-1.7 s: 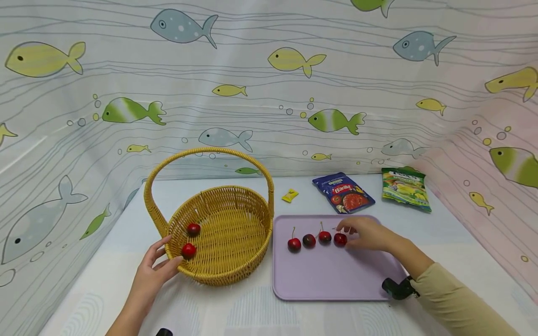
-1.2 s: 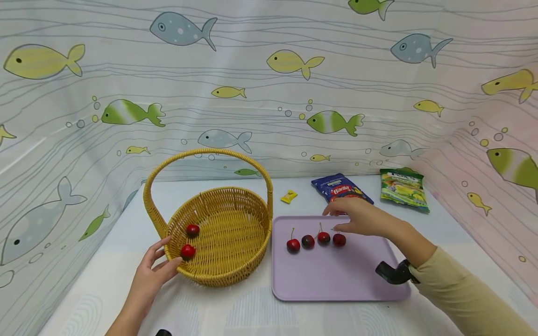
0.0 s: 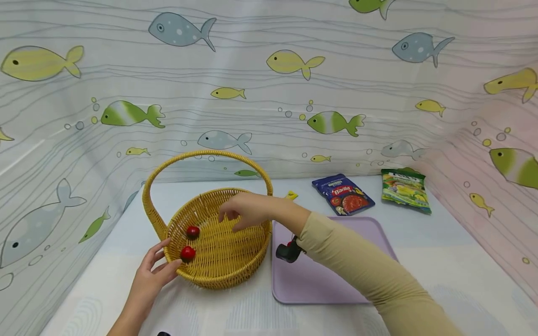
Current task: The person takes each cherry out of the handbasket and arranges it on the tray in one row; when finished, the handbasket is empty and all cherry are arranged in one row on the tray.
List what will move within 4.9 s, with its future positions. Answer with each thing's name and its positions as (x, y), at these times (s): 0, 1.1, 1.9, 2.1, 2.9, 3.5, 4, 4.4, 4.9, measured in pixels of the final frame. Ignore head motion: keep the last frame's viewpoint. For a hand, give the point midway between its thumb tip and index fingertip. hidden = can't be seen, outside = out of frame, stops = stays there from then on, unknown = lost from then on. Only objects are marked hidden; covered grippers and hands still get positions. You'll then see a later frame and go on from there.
dark red cherry: (192, 232) (192, 232) (207, 232) (206, 229) (206, 235) (209, 239) (254, 240) (295, 233) (336, 232)
right hand: (220, 230) (187, 233) (203, 239) (201, 235) (203, 241) (205, 243) (250, 244) (290, 238) (331, 237)

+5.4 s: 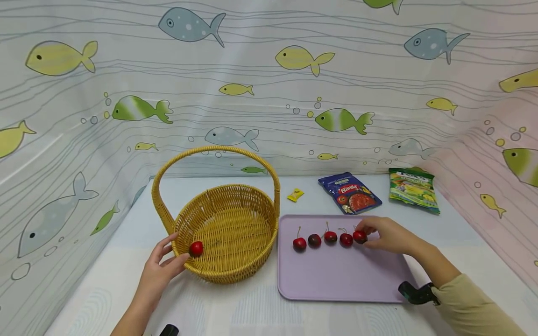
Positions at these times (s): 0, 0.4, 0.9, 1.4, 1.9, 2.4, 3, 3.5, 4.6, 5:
red cherry: (196, 249) (196, 249) (196, 249) (196, 249) (196, 249) (196, 249) (196, 249) (196, 249) (196, 236) (198, 247)
right hand: (356, 240) (358, 243) (359, 241) (345, 225) (300, 225) (261, 227) (218, 230) (194, 236) (193, 234) (192, 249)

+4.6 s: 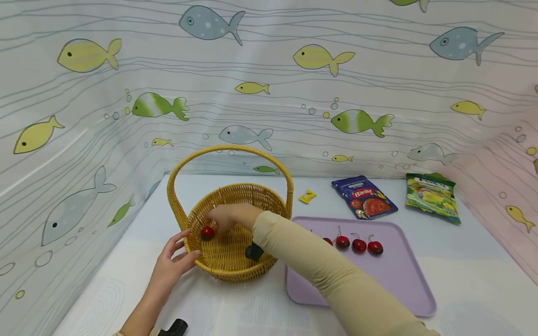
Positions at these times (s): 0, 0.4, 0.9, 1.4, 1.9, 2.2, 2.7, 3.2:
red cherry: (208, 233) (209, 244) (212, 237) (230, 235) (278, 240) (314, 236) (360, 244) (392, 248)
right hand: (205, 232) (204, 246) (207, 241) (225, 237) (272, 243) (309, 241) (355, 247) (387, 251)

